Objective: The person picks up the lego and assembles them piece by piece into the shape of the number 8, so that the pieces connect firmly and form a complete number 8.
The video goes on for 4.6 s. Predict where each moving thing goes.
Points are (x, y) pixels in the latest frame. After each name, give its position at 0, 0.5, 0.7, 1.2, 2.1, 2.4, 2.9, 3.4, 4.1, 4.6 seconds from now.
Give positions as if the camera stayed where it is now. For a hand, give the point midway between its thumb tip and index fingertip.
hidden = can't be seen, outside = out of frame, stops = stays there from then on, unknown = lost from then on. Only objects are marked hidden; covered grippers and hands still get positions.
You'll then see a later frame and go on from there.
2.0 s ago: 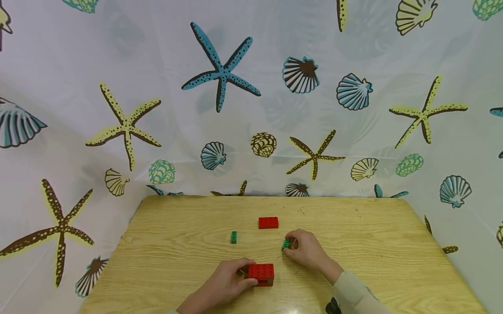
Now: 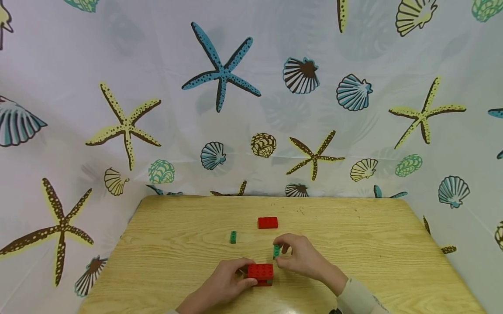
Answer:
small green lego brick: (277, 250) (273, 254) (273, 256) (270, 260) (269, 264) stops
right hand: (259, 243) (256, 246) (255, 247) (254, 251) (252, 257) stops

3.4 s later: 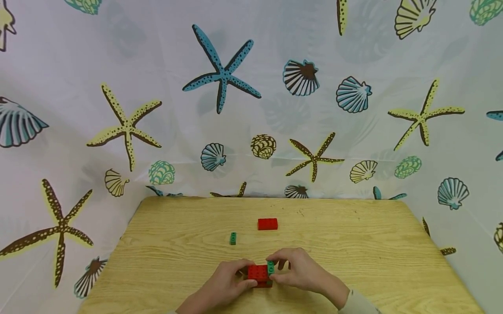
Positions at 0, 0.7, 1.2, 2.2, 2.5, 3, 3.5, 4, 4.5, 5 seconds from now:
left hand: (246, 262) (245, 262) (245, 262) (246, 263) (245, 263) (246, 262) (230, 243) (224, 235) (223, 229) (223, 224)

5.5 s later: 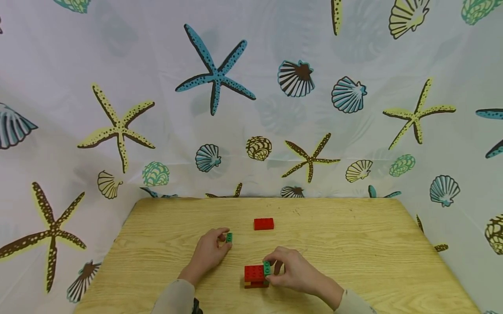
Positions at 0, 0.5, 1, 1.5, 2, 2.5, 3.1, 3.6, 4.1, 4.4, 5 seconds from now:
small green lego brick: (229, 238) (228, 239) (229, 242) (233, 247) (236, 252) (241, 258) (242, 264) (243, 267) (245, 269) stops
left hand: (220, 229) (221, 230) (221, 233) (225, 238) (228, 243) (234, 249) (235, 254) (236, 257) stops

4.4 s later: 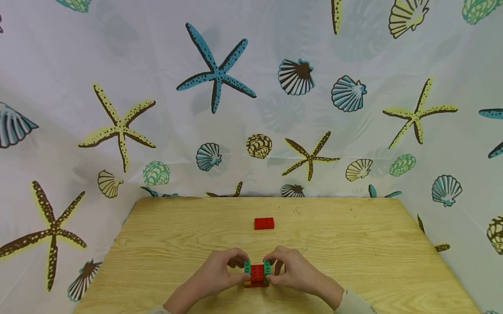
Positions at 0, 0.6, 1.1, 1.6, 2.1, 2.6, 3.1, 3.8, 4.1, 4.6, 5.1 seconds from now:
left hand: (239, 257) (238, 258) (238, 260) (237, 260) (237, 261) (239, 258) (239, 246) (241, 224) (241, 220) (244, 216) (245, 217)

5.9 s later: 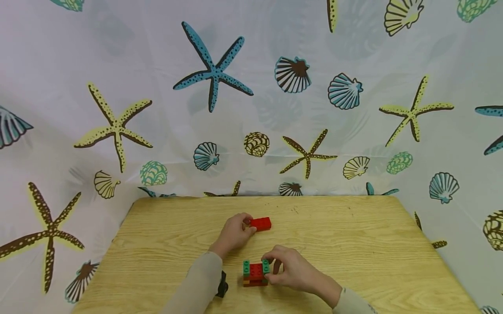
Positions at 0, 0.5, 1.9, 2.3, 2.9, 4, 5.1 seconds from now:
red lego brick: (261, 224) (259, 225) (256, 238) (255, 244) (255, 254) (257, 264) (257, 263)
left hand: (241, 217) (239, 219) (236, 231) (236, 235) (235, 245) (237, 253) (238, 252)

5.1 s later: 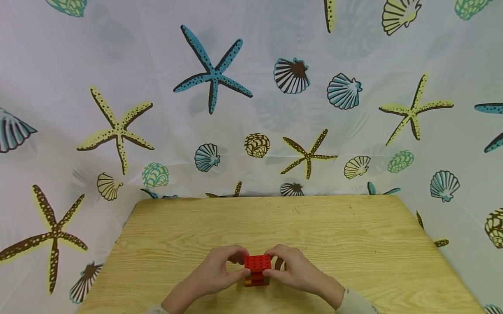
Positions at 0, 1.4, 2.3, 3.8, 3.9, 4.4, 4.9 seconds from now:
small green lego brick: hidden hidden hidden (271, 248) (271, 246) (271, 239) (270, 237)
small green lego brick: hidden hidden hidden (254, 249) (254, 246) (255, 240) (254, 238)
red lego brick: (258, 263) (258, 264) (258, 264) (262, 238) (262, 237) (263, 232) (262, 230)
red, yellow and green lego assembly: (257, 279) (257, 279) (257, 280) (263, 263) (263, 260) (264, 255) (263, 252)
left hand: (239, 252) (239, 253) (239, 254) (241, 238) (241, 236) (242, 231) (242, 231)
right hand: (249, 253) (250, 254) (249, 254) (255, 235) (255, 233) stops

